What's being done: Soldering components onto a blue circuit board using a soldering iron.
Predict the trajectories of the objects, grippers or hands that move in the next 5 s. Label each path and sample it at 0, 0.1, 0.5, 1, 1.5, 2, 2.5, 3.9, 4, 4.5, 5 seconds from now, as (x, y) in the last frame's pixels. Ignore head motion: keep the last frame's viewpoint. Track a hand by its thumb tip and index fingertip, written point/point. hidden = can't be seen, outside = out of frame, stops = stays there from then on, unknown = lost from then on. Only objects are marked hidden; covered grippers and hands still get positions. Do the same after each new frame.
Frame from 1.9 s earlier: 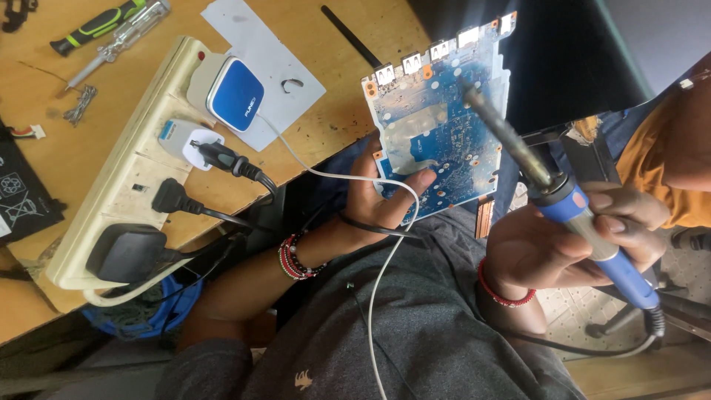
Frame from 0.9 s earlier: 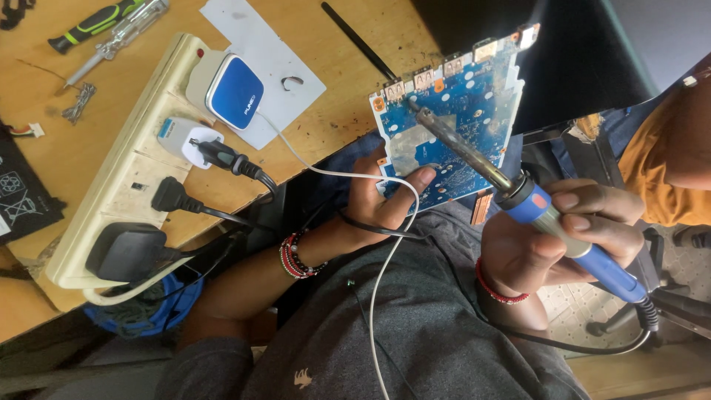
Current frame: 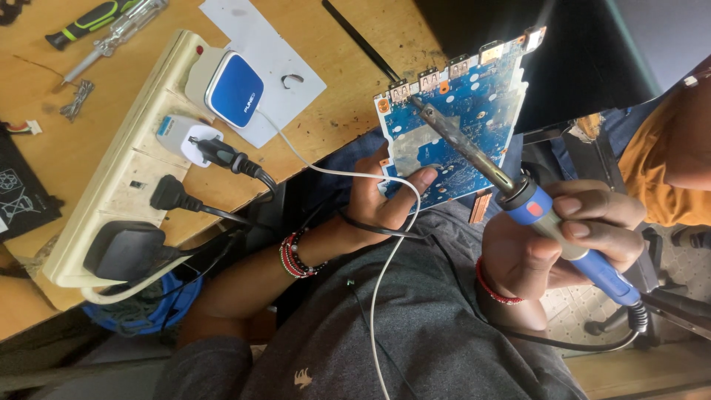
blue-handled soldering iron: (524, 200) (525, 200) (526, 200) (514, 201) (510, 200) (509, 195) (532, 201) (522, 203) (518, 207) (520, 214) (509, 210)
right hand: (543, 249)/(578, 228) (544, 249)/(577, 228) (547, 252)/(579, 231) (524, 247)/(561, 238) (517, 248)/(553, 239) (517, 240)/(552, 235) (550, 250)/(592, 233) (539, 252)/(581, 238) (533, 253)/(578, 237) (537, 266)/(578, 244) (517, 253)/(559, 247)

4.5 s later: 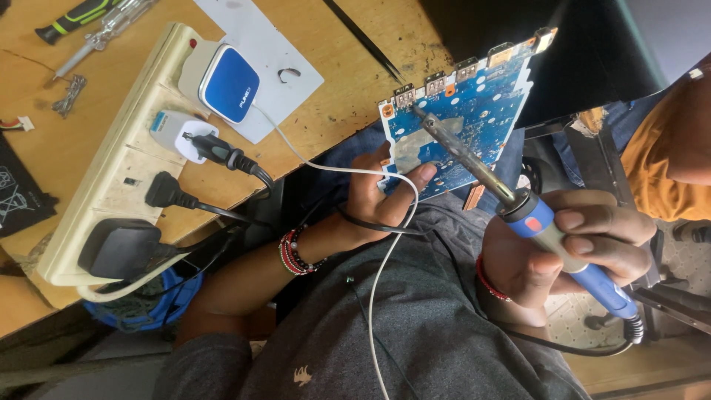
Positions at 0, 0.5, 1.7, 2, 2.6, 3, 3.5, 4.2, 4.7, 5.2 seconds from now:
blue-handled soldering iron: (524, 211) (514, 207) (506, 210) stops
right hand: (541, 266)/(585, 242) (521, 252)/(564, 245) (507, 260)/(554, 252) (507, 262)/(551, 255) (506, 262)/(547, 255) (509, 260)/(554, 251) stops

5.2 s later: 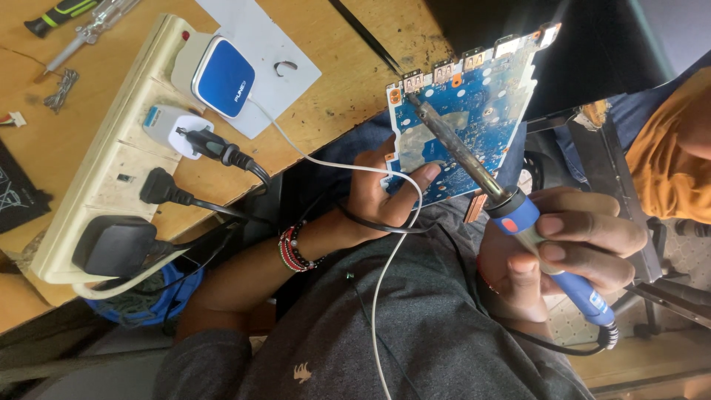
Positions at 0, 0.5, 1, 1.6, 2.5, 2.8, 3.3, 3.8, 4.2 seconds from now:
blue circuit board: (462, 128) (459, 124) (467, 123) (461, 124) (457, 116) stops
blue-handled soldering iron: (512, 210) (509, 204) (559, 214) (560, 198) (508, 197) (506, 195) (513, 192) (509, 188) (517, 194)
left hand: (432, 173)/(432, 145) (433, 170)/(429, 137) (434, 170)/(435, 142) (431, 168)/(419, 143) (432, 163)/(427, 140) (430, 161)/(429, 137) (431, 161)/(418, 140) (432, 158)/(431, 129) (433, 160)/(427, 134)
right hand: (513, 260)/(559, 250) (510, 255)/(553, 252) (578, 245)/(616, 240) (536, 241)/(569, 240) (517, 253)/(539, 231) (521, 245)/(537, 224) (535, 240)/(549, 216) (536, 239)/(547, 214) (548, 247)/(560, 223)

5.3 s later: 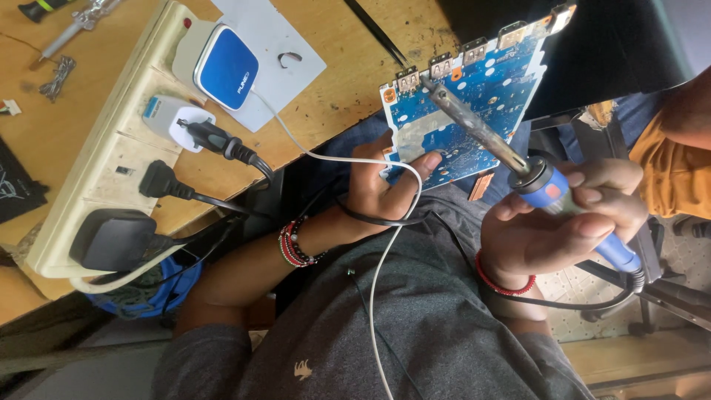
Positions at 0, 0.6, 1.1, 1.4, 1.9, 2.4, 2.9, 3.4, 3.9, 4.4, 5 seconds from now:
blue-handled soldering iron: (540, 183) (535, 181) (535, 181) (536, 183) (534, 179) (529, 184) (524, 184) (521, 184) (525, 182) stops
right hand: (608, 224)/(593, 191) (600, 215)/(584, 190) (601, 215)/(585, 191) (598, 223)/(587, 191) (595, 229)/(585, 193) (575, 237)/(581, 207) (568, 234)/(574, 208) (571, 226)/(570, 205) (575, 225)/(573, 198) (579, 230)/(575, 197) (580, 233)/(576, 204)

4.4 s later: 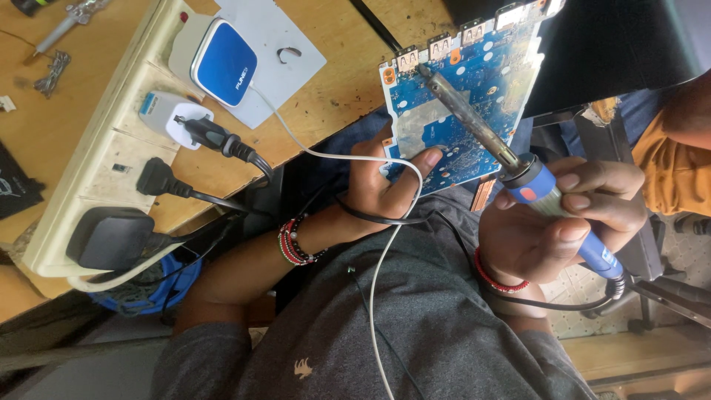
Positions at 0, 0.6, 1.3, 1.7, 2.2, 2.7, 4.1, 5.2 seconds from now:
left hand: (434, 157)/(433, 124) (435, 157)/(433, 127) (435, 158)/(428, 122) (434, 157)/(433, 128) (433, 156)/(432, 129) (433, 158)/(423, 127) (432, 155)/(428, 127) (430, 157)/(418, 127)
right hand: (581, 230)/(578, 196) (583, 233)/(579, 203) (587, 233)/(579, 207) (585, 230)/(581, 207) (582, 235)/(578, 210) (579, 227)/(581, 204) (593, 220)/(588, 195) (608, 216)/(596, 184)

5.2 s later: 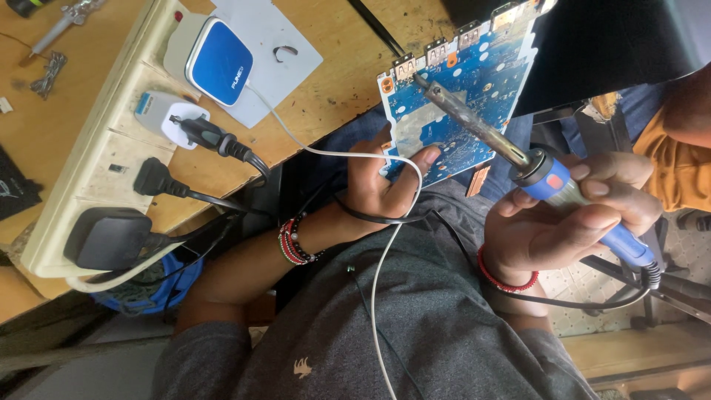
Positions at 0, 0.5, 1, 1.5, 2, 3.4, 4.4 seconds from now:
blue circuit board: (458, 102) (459, 105) (467, 115) (470, 120) (463, 115) (467, 116) (471, 115)
blue-handled soldering iron: (542, 176) (550, 193) (531, 198) (522, 206) stops
left hand: (431, 156)/(420, 126) (433, 156)/(432, 128) (435, 163)/(427, 134) (433, 164)/(430, 142) (433, 163)/(408, 140) (434, 165)/(413, 142) (436, 161)/(422, 134)
right hand: (612, 216)/(600, 184) (580, 221)/(599, 214) (558, 247)/(588, 228) (559, 262)/(582, 245) (550, 262)/(572, 246) (557, 262)/(578, 241) (557, 266)/(574, 247)

